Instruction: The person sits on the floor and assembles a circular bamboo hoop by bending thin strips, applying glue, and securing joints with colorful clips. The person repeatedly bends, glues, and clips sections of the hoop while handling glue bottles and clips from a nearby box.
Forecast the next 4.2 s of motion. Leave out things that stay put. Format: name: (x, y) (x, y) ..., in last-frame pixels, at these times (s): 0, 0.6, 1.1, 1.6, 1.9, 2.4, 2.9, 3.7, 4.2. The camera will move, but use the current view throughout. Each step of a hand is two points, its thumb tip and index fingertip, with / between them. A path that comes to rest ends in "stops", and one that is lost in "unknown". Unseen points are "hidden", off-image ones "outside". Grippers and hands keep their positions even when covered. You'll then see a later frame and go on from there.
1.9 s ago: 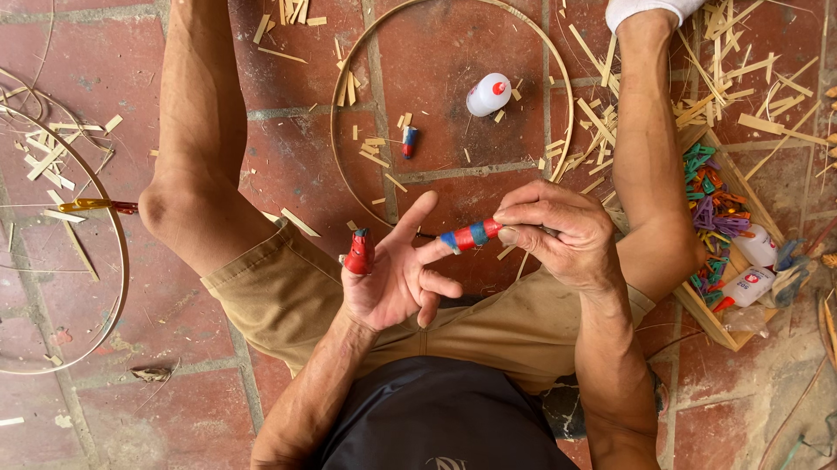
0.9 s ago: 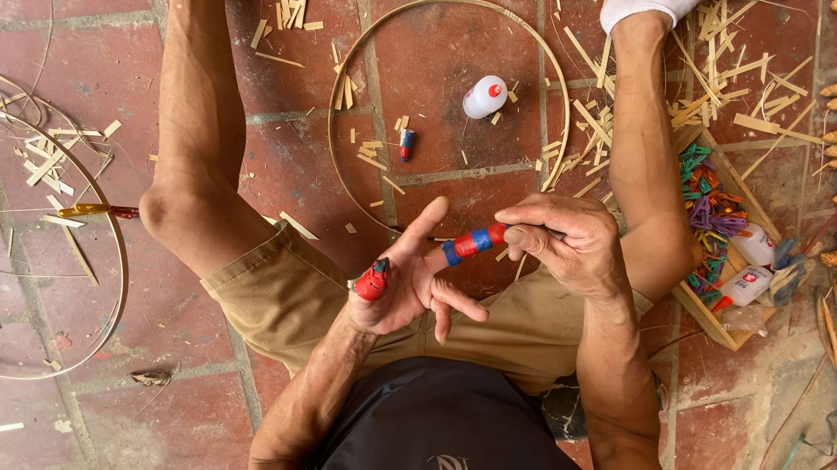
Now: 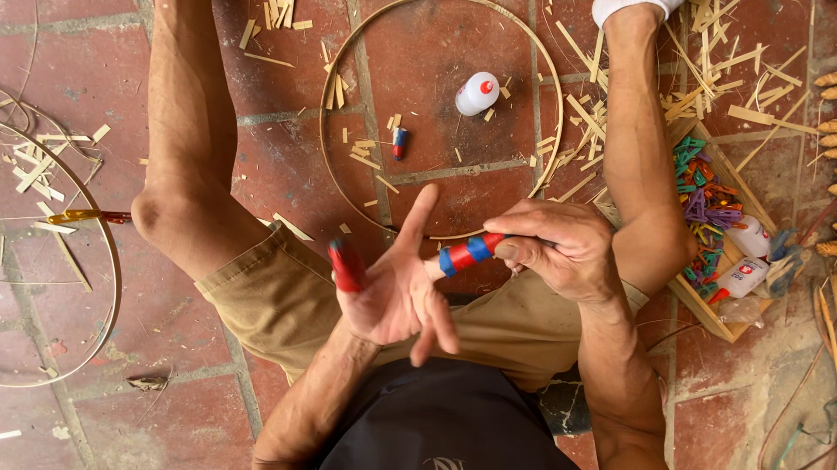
long thin bamboo strip: hidden hidden hidden hidden hidden hidden hidden (535, 142) (480, 164)
left hand: (336, 254)/(434, 190) (387, 274)/(437, 203) (434, 255)/(426, 211) (343, 155)/(344, 147) (347, 157)/(341, 119) (347, 131)/(333, 99) (352, 49)/(360, 53) (414, 26)/(422, 31) (345, 48)/(361, 47)
right hand: (498, 249)/(493, 225) (473, 245)/(473, 225) (445, 262)/(451, 264) (399, 156)/(399, 143) (580, 150)/(580, 136) (740, 36)/(733, 41) outside outside/(820, 169) (835, 199)/outside

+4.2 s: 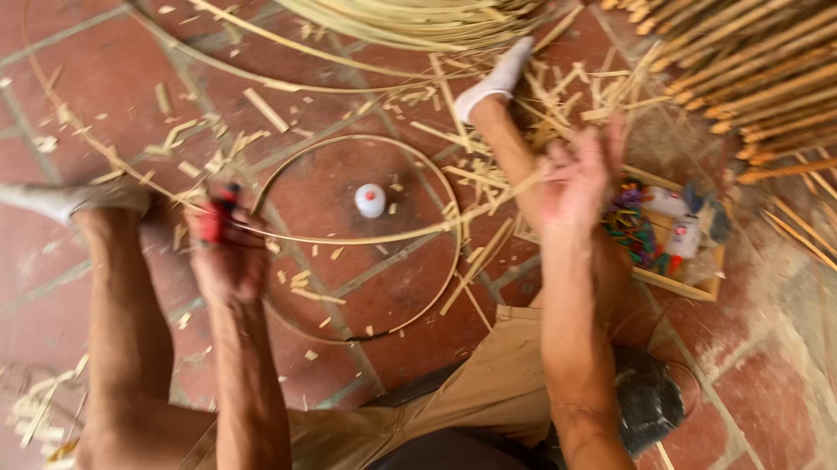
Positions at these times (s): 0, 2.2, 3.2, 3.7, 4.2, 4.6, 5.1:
long thin bamboo strip: (327, 240) (387, 325) (388, 324) (392, 297) (394, 286) (348, 313) (349, 312)
left hand: (198, 208)/(210, 201) (229, 229)/(219, 213) (249, 229)/(256, 224) (260, 204)/(272, 206) (265, 189)/(277, 185) (311, 184)/(320, 178) (318, 190)/(332, 181)
right hand: (594, 137)/(621, 111) (391, 153)/(387, 154) (367, 165)/(361, 161) (365, 165)/(362, 164) (358, 164)/(353, 162) (347, 173)/(344, 172) (346, 176)/(348, 178)

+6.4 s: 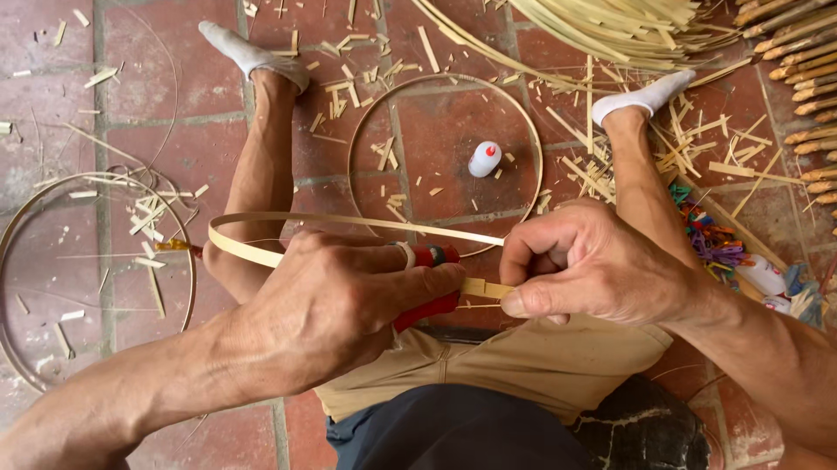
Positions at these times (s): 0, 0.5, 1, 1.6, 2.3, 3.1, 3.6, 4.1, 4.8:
long thin bamboo strip: (327, 218) (356, 198) (418, 126) (438, 18) (416, 78) (443, 79) (453, 81) (449, 105) (430, 94)
left hand: (415, 307)/(457, 268) (408, 343)/(445, 293) (405, 275)/(416, 243) (402, 211)/(421, 190) (434, 195)/(429, 159) (451, 214)/(449, 173) (456, 218)/(455, 172) (462, 214)/(459, 173) (422, 221)/(429, 169)
right hand: (514, 303)/(509, 296) (489, 321)/(498, 318) (448, 249)/(461, 251) (408, 161)/(407, 153) (487, 150)/(512, 117) (461, 186)/(436, 177) (464, 190)/(448, 186) (473, 191)/(476, 198) (510, 160)/(501, 159)

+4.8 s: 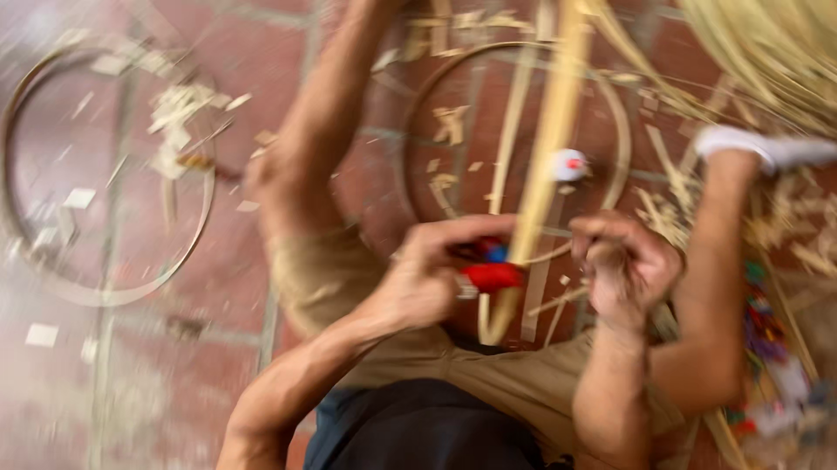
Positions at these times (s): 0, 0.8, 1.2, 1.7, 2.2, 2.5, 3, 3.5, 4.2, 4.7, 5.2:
white glue bottle with red cap: (568, 166) (637, 218) (696, 275) (705, 272) (588, 180) stops
long thin bamboo strip: (553, 137) (601, 87) (661, 118) (663, 117) (524, 130) (466, 111) (661, 190) (732, 223) (661, 214) (694, 221) (803, 200)
purple clip: hidden hidden hidden hidden hidden hidden hidden (611, 358) (551, 332) (579, 344) (613, 367)
left hand: (481, 276)/(517, 225) (525, 262)/(542, 208) (562, 288)/(583, 233) (564, 288)/(586, 231) (433, 250)/(447, 224) (411, 173)/(416, 141) (486, 286)/(537, 253) (558, 353)/(580, 323) (482, 333)/(529, 303) (510, 337)/(546, 309) (562, 360)/(574, 285)
right hand: (609, 241)/(594, 231) (609, 242)/(660, 191) (667, 302)/(696, 241) (681, 306)/(700, 239) (565, 185)/(603, 161) (635, 213)/(679, 189) (740, 378)/(756, 386) (640, 376)/(636, 341) (782, 325)/(781, 312) (730, 338)/(738, 354) (709, 336)/(698, 284)

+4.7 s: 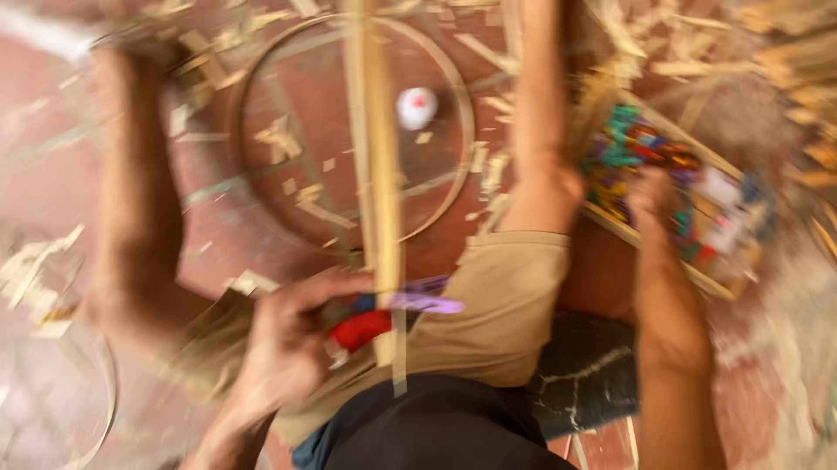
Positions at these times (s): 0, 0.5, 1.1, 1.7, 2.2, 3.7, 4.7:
long thin bamboo strip: (379, 157) (456, 80) (454, 110) (353, 60) outside (13, 270) (13, 270)
long thin bamboo strip: hidden hidden hidden hidden hidden outside (411, 240)
purple clip: (425, 298) (450, 307) (441, 322) (380, 302) outside hidden hidden
yellow clip: hidden (374, 264) (280, 333) (243, 317) outside (24, 319) hidden
left hand: (359, 334)/(377, 287) (407, 329)/(384, 250) (393, 330)/(372, 278) (344, 327)/(329, 275) outside (109, 148)/(93, 142) (280, 170)/(292, 176)
right hand: (620, 164)/(633, 172) (468, 251)/(430, 210) (341, 334)/(341, 297) (347, 268)/(316, 248) unknown

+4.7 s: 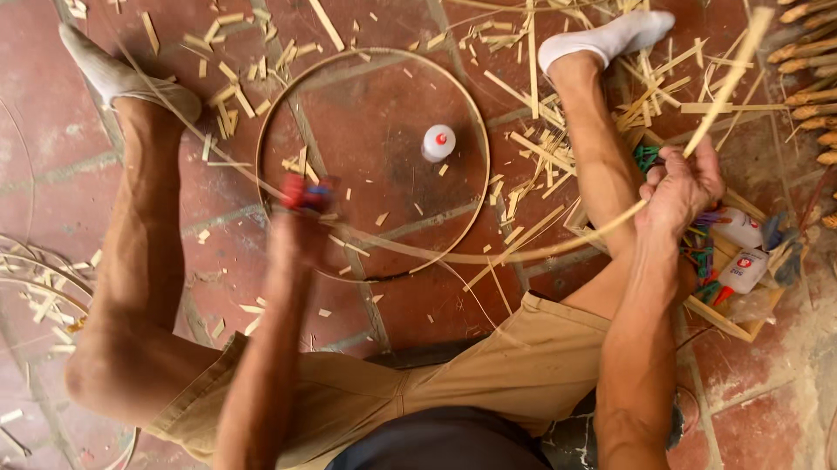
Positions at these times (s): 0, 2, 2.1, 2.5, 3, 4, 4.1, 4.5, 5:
long thin bamboo strip: (418, 253) (420, 246) (434, 249) (398, 301) (394, 288) (386, 278) (386, 278) (397, 297) (394, 275)
left hand: (300, 182)/(310, 188) (258, 136)/(271, 138) (268, 137)/(282, 139) (314, 147)/(322, 149) (341, 148)/(361, 143) (340, 157)/(383, 137) (340, 160)/(382, 138) (335, 106)/(343, 93) (295, 253)/(325, 211)

